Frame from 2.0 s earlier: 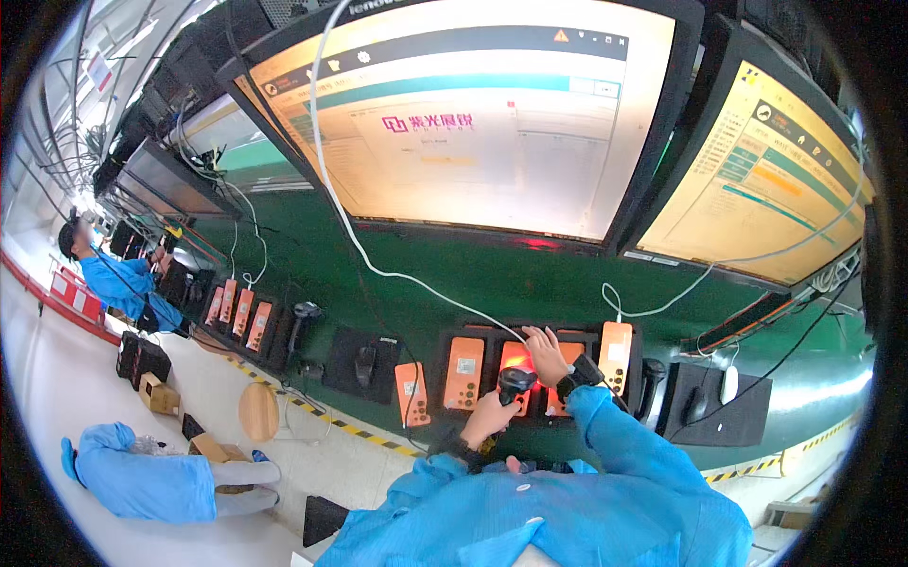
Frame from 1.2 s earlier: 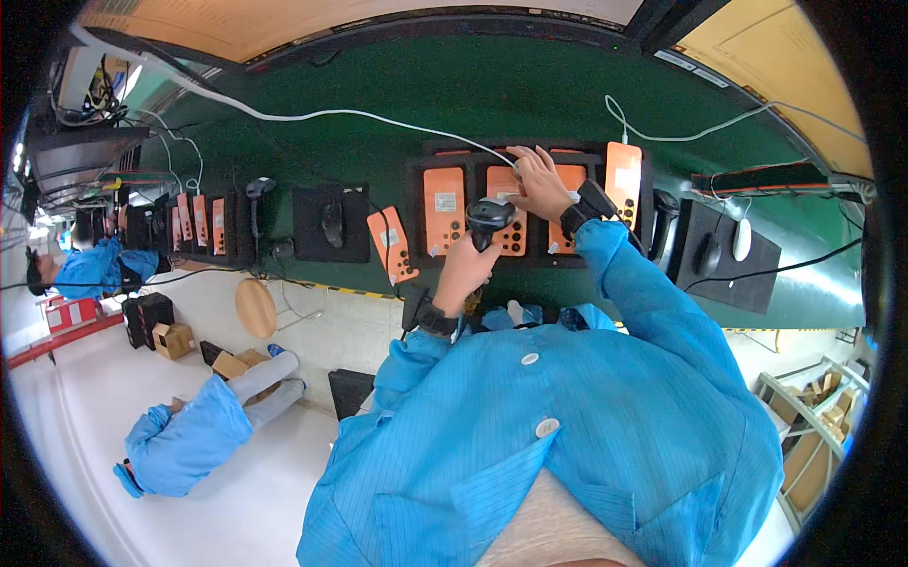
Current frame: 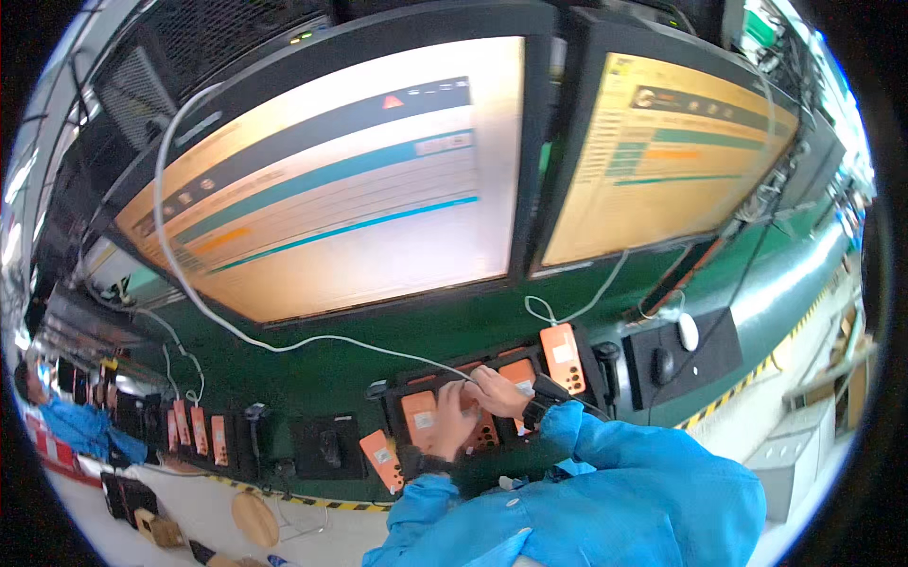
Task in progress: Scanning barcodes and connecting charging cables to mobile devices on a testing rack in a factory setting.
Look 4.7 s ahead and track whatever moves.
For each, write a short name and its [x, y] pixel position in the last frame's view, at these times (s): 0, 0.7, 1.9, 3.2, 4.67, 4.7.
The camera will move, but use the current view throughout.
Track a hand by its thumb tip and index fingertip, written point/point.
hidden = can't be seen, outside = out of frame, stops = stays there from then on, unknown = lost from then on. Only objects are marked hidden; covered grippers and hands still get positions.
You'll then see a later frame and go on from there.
orange smartphone: [477, 418] [465, 437] [468, 400] [468, 392] stops
orange smartphone: [563, 359] [563, 359] [563, 359] [563, 359] [572, 398] [574, 400]
white charging cable: [284, 349] [361, 378] [366, 347] [344, 325] stops
white charging cable: [610, 281] [610, 281] [610, 281] [610, 281] [629, 273] [636, 275]
left hand: [474, 404]/[462, 382] [482, 425]/[473, 418] [443, 493]/[434, 491] outside/[427, 562] [516, 400]/[498, 384] [515, 401]/[497, 385]
right hand: [471, 391]/[475, 387] [479, 414]/[475, 410] [473, 365]/[468, 350] [547, 475]/[547, 471] [571, 377]/[578, 375] [572, 381]/[579, 378]

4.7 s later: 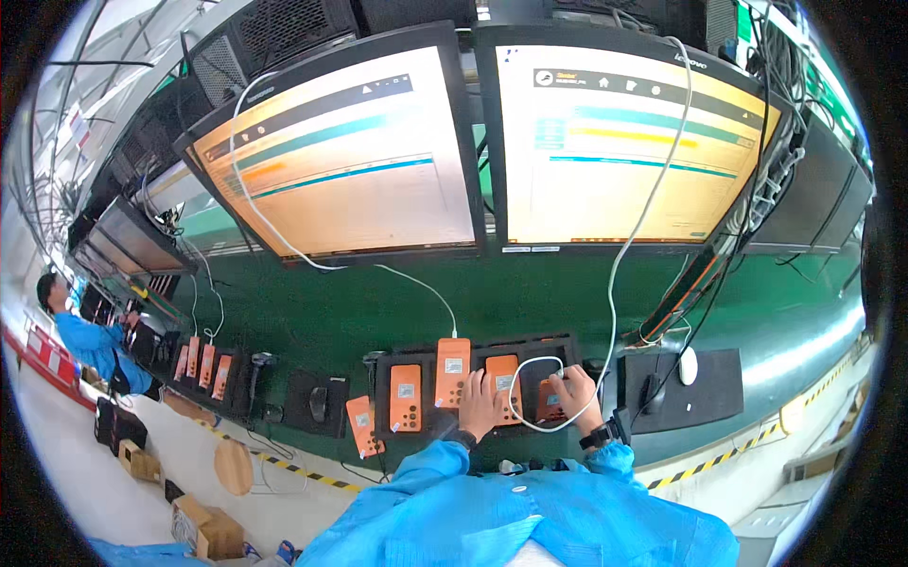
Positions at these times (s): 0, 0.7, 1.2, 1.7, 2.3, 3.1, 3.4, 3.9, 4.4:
orange smartphone: [504, 387] [504, 387] [504, 387] [504, 387] [504, 387] [507, 393] [511, 393] [516, 397] [519, 399]
white charging cable: [614, 269] [617, 280] [616, 285] [615, 282] [605, 292] [617, 279] stops
left hand: [501, 394]/[487, 375] [503, 393]/[489, 373] [502, 394]/[489, 373] [502, 393]/[488, 373] [508, 375]/[496, 356] [518, 370]/[505, 358] [519, 367]/[508, 356] [514, 393]/[518, 366] [516, 398]/[523, 373]

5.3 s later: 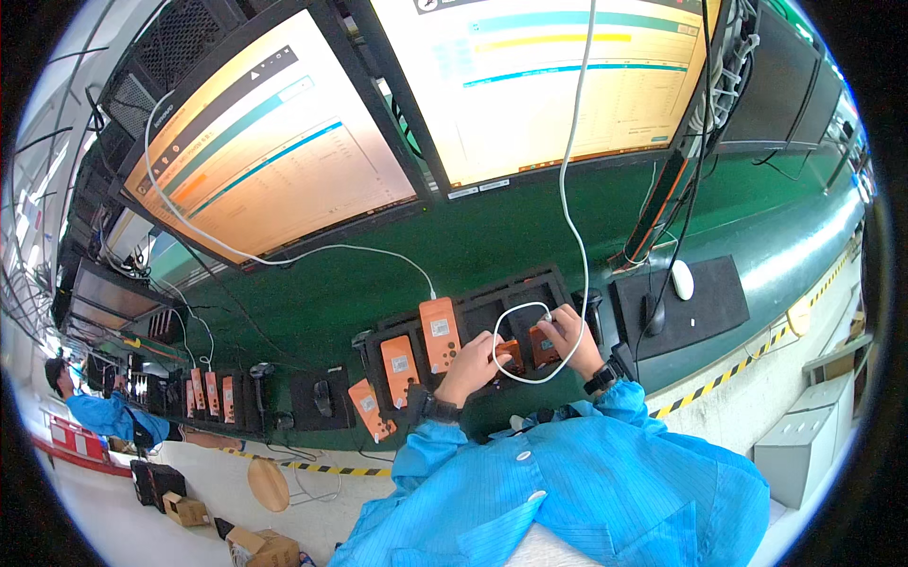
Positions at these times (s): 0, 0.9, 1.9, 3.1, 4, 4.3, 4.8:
black barcode scanner: [589, 302] [589, 302] [589, 302] [600, 308] [510, 364] stops
orange smartphone: [506, 357] [506, 358] [502, 357] [501, 347] [488, 342] stops
white charging cable: [567, 215] [570, 217] [567, 208] [639, 230] [594, 231] [589, 224] [632, 270]
left hand: [509, 358]/[498, 349] [509, 357]/[498, 348] [506, 352]/[499, 338] [502, 341]/[494, 316] [492, 337]/[479, 309] stops
right hand: [542, 326]/[550, 324] [542, 326]/[551, 324] [534, 300]/[543, 303] [592, 323]/[607, 316] [516, 383]/[526, 356] [517, 385]/[525, 358] [523, 391]/[533, 361]

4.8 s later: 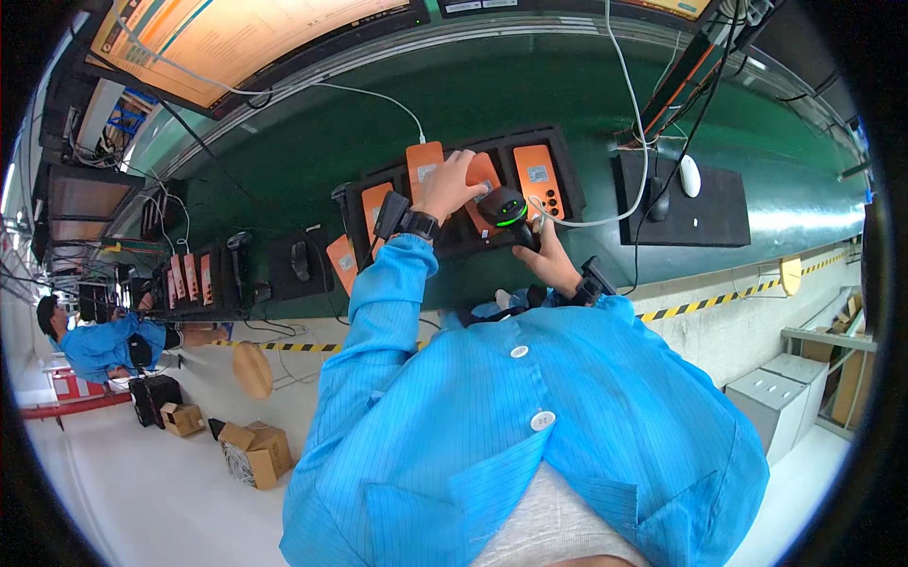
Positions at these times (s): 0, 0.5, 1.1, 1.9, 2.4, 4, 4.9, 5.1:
black barcode scanner: [505, 211] [509, 216] [509, 210] [589, 188] [590, 180] hidden hidden hidden
orange smartphone: [484, 187] [481, 190] [486, 188] [489, 206] [492, 208] hidden hidden hidden
white charging cable: [643, 142] [626, 111] [635, 135] [627, 90] [577, 109] hidden hidden hidden
white charging cable: [180, 201] [180, 201] [180, 201] [180, 201] [180, 201] [180, 201] [181, 213] [207, 195]
left hand: [486, 187]/[471, 155] [484, 188]/[471, 157] [491, 189]/[476, 158] [497, 198]/[488, 189] [499, 205]/[491, 196] [291, 417]/[296, 415] [184, 254]/[181, 255] [192, 247]/[195, 253]
right hand: [515, 251]/[527, 220] [514, 254]/[534, 206] [517, 251]/[525, 221] [577, 185]/[575, 181] [494, 186]/[488, 183] [209, 284]/[214, 285] [197, 239]/[202, 237] [221, 226]/[230, 225]

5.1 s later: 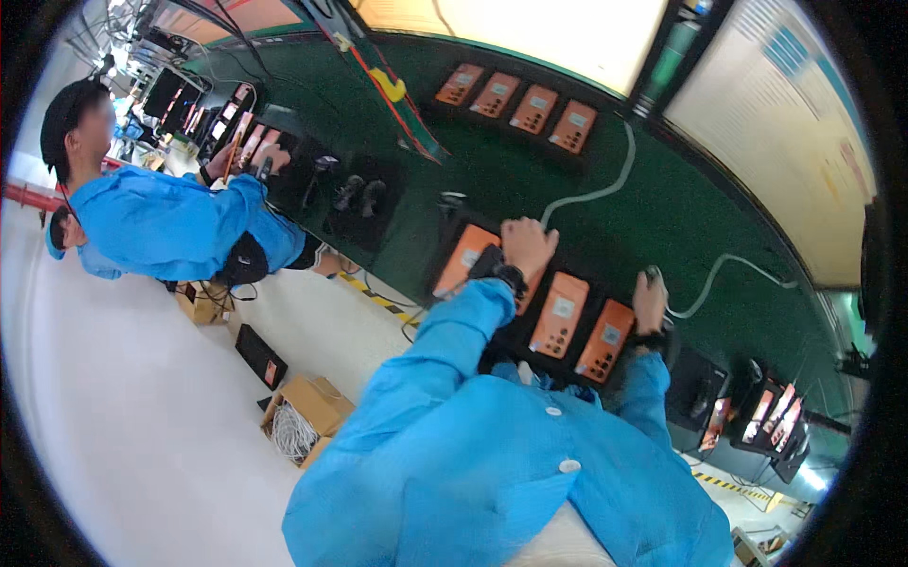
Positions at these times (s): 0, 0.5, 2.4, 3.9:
white charging cable: [613, 187] [630, 205] [506, 173] [568, 187]
black tray of orange phones: [539, 305] [539, 305] [557, 152] [679, 208]
left hand: [555, 233]/[540, 236] [566, 236]/[557, 240] [486, 189]/[483, 182] [605, 319]/[615, 286]
right hand: [644, 274]/[646, 279] [578, 274]/[583, 260] [627, 274]/[634, 275] [641, 341]/[645, 344]

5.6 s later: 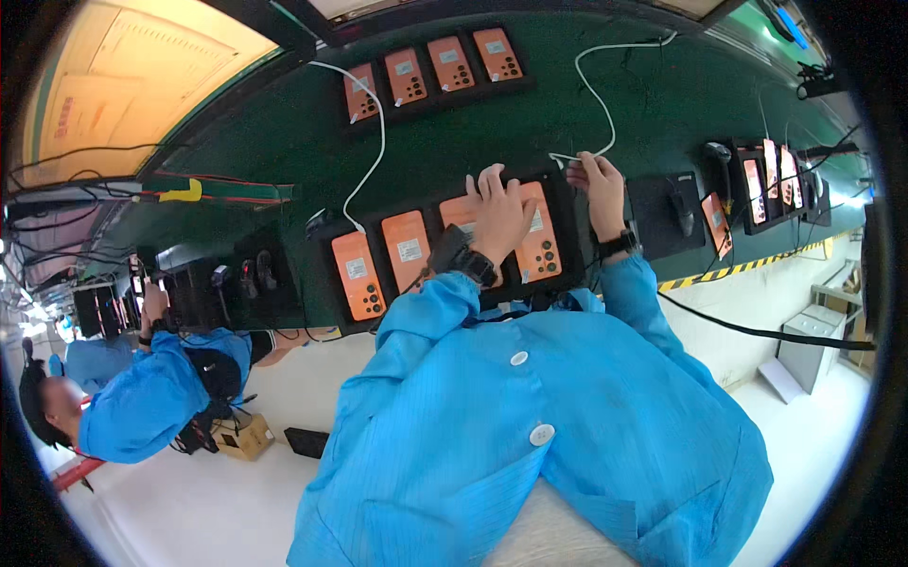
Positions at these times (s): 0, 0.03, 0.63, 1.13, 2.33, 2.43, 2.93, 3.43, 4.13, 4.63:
white charging cable: [596, 96] [597, 94] [593, 125] [593, 123] [573, 113] stops
white charging cable: [383, 139] [383, 139] [383, 139] [383, 139] [400, 142] [398, 142] [402, 156] [404, 138] [422, 149] [458, 129]
black barcode scanner: [318, 224] [318, 224] [318, 224] [318, 224] [318, 224] [324, 230] [291, 286] [344, 296] [328, 225] [313, 234]
orange smartphone: [535, 234] [535, 234] [545, 245] [545, 244] [528, 209] stops
left hand: [530, 201]/[516, 183] [531, 200]/[516, 181] [546, 208]/[543, 196] [550, 227]/[542, 214] [332, 268]/[329, 265] [348, 243]/[349, 239] [326, 299]/[329, 301] [377, 302]/[378, 320] [333, 234]/[322, 235] [387, 277]/[356, 256]
right hand: [584, 155]/[577, 159] [589, 153]/[578, 156] [563, 207]/[559, 177] [552, 206]/[545, 198] [359, 236]/[363, 221] [367, 247]/[371, 227] [379, 262]/[382, 240] [377, 258]/[386, 236] [386, 251]/[386, 213] [433, 236]/[434, 230]

